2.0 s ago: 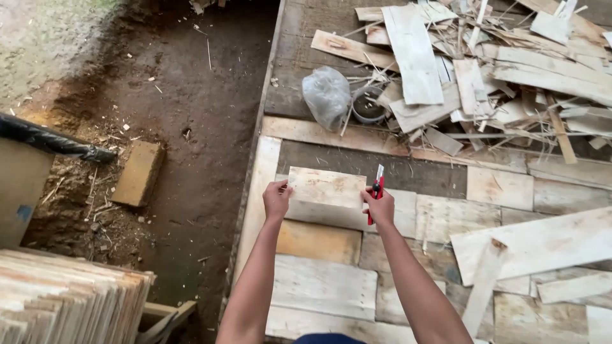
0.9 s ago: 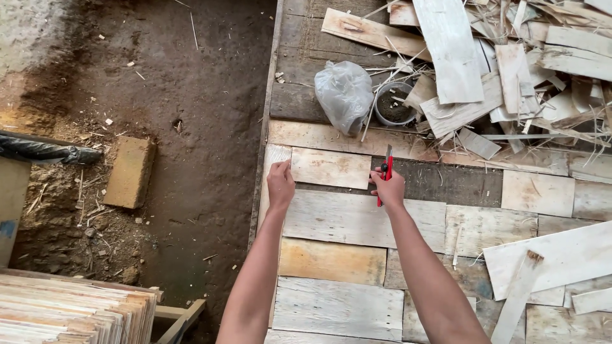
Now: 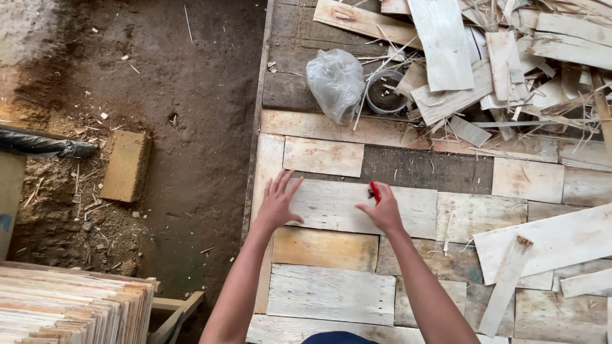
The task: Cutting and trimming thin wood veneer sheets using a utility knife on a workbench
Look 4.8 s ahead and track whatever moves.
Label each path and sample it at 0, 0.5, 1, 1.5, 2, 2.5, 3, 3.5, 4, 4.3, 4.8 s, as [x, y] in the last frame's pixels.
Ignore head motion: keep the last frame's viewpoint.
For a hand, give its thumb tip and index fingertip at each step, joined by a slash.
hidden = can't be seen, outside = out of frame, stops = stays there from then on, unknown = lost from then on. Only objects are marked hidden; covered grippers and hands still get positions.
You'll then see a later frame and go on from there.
red utility knife: [375, 193] [358, 200] [357, 200] [371, 154] [372, 161] [400, 176] [529, 225] [521, 274] outside [600, 297] [604, 287]
short rectangular veneer piece: [323, 157] [323, 157] [323, 157] [323, 156] [325, 159] [341, 163] [513, 56] stops
long wide pale veneer sheet: [555, 243] [555, 243] [555, 243] [555, 243] [555, 243] [555, 243] [555, 243] [555, 243] [555, 243] [571, 240] [586, 243]
narrow veneer strip with brown tip: [505, 286] [505, 286] [505, 286] [505, 286] [505, 286] [505, 286] [505, 286] [506, 285] [593, 295] outside outside
left hand: [303, 223]/[303, 179] [301, 233]/[306, 182] [301, 232]/[305, 182] [301, 232]/[306, 182] [301, 232]/[306, 182] [301, 229]/[307, 185] [320, 246]/[328, 217] [403, 268]/[406, 247] [495, 261]/[487, 237] [495, 256]/[495, 235] [501, 255]/[505, 250]
right hand: [356, 206]/[369, 187] [347, 228]/[358, 208] [348, 226]/[358, 205] [351, 161]/[363, 161] [359, 163]/[364, 163] [386, 174]/[391, 174] [506, 217]/[511, 222] [492, 278]/[512, 280] [609, 293]/outside [581, 279]/[586, 288] [589, 270]/[591, 277]

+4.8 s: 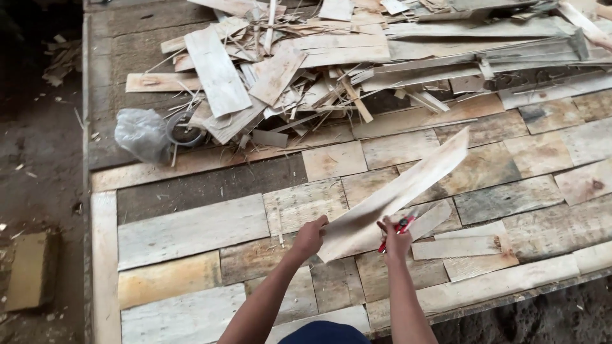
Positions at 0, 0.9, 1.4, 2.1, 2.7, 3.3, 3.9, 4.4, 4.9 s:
red utility knife: [400, 230] [302, 217] [317, 198] [315, 189] [341, 220] [369, 255] [277, 224] [302, 219] [297, 221]
long wide pale veneer sheet: [394, 199] [199, 230] [225, 202] [222, 203] [240, 229] [270, 281] [272, 285] [263, 289] [266, 287]
tiny wood sliver: [279, 228] [279, 228] [279, 228] [279, 228] [279, 228] [279, 228] [279, 228] [279, 228] [296, 203]
left hand: [324, 233]/[325, 227] [205, 248]/[196, 251] [141, 234]/[120, 235] [146, 234]/[123, 231] [142, 256]/[136, 260] [182, 328]/[171, 330] [198, 335]/[177, 330] [193, 333]/[176, 330] [193, 331]/[175, 328]
right hand: [384, 220]/[391, 226] [287, 217]/[294, 216] [302, 198]/[308, 198] [303, 195]/[307, 192] [324, 223]/[331, 219] [355, 267]/[360, 261] [270, 236]/[278, 235] [297, 226]/[303, 227] [301, 231]/[305, 228]

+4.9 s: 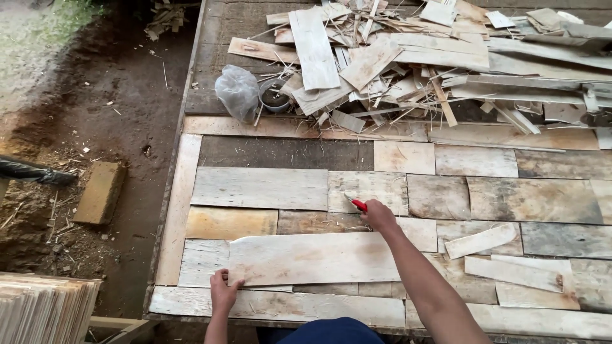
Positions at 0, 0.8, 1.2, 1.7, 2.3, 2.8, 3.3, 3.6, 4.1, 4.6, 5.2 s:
red utility knife: [360, 205] [400, 170] [438, 221] [433, 245] [343, 241] [323, 246] [323, 244] [323, 244] [322, 244] [323, 243] [323, 253]
long wide pale veneer sheet: [316, 259] [317, 260] [314, 251] [329, 253] [326, 254] stops
tiny wood sliver: [362, 189] [403, 155] hidden hidden hidden hidden hidden hidden hidden hidden hidden
left hand: [244, 278]/[229, 271] [223, 269]/[225, 272] [212, 267]/[216, 268] [231, 265]/[231, 267] [308, 262]/[309, 241] [311, 269]/[310, 243] [313, 278]/[308, 245] stops
right hand: [362, 215]/[366, 214] [398, 175]/[394, 167] [421, 220]/[423, 227] [420, 244]/[423, 246] [338, 247]/[341, 250] [318, 247]/[326, 253] [317, 246]/[325, 252] [317, 247]/[325, 253] [317, 247]/[326, 251] [318, 247]/[326, 253] [317, 258]/[326, 262]

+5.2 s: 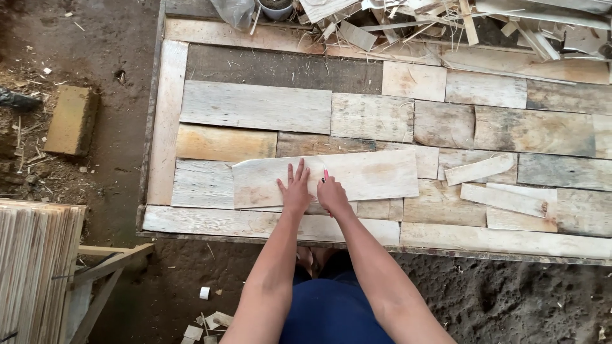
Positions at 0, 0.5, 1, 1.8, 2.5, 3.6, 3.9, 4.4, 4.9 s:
red utility knife: [326, 176] [330, 203] [373, 218] [492, 204] [490, 172] [550, 97] [510, 190] [509, 204] [495, 214]
narrow veneer strip with rounded end: [479, 169] [479, 169] [479, 169] [479, 169] [470, 170] [514, 5] stops
right hand: [321, 180]/[329, 186] [323, 208]/[329, 215] [359, 213]/[359, 216] [475, 185]/[487, 206] [466, 168]/[485, 177] [542, 86]/[536, 91] [502, 183]/[499, 195] [494, 194]/[494, 208] [494, 200]/[494, 207]

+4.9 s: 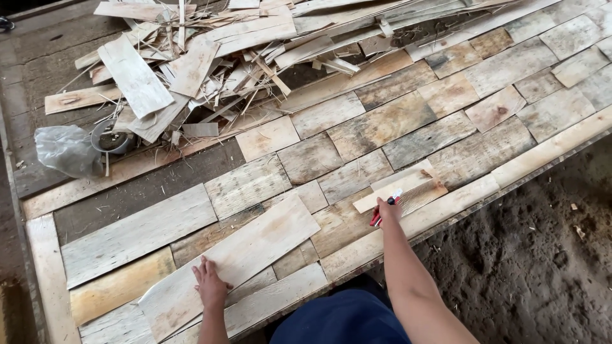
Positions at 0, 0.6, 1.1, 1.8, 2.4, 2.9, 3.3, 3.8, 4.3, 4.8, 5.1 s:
red utility knife: [385, 209] [312, 211] [254, 272] [251, 274] [253, 274] [251, 274] [248, 274] [242, 267] [220, 257] stops
narrow veneer strip with brown tip: [394, 189] [295, 192] [234, 265] [233, 267] [234, 267] [231, 267] [230, 267] [231, 266] stops
right hand: [378, 198]/[381, 204] [295, 212]/[303, 210] [242, 285]/[244, 277] [239, 291]/[243, 283] [241, 289]/[246, 283] [240, 290]/[245, 285] [238, 290]/[243, 285] [231, 272]/[241, 271] [213, 264]/[227, 262] stops

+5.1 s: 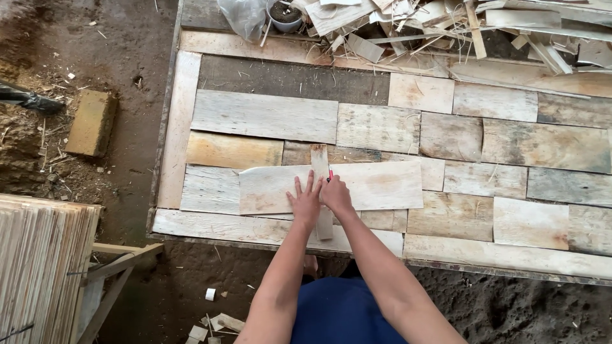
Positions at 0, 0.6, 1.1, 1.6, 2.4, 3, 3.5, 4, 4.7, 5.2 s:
red utility knife: [331, 177] [331, 184] [332, 210] [335, 227] [341, 220] [342, 218] [341, 218] [335, 186] [331, 176] [332, 200]
right hand: [323, 180]/[330, 184] [326, 190]/[332, 194] [327, 215]/[333, 220] [326, 232]/[333, 235] [321, 236]/[337, 231] [323, 235]/[337, 229] [324, 237]/[337, 230] [329, 191]/[336, 195] [324, 181]/[331, 185] [324, 205]/[331, 209]

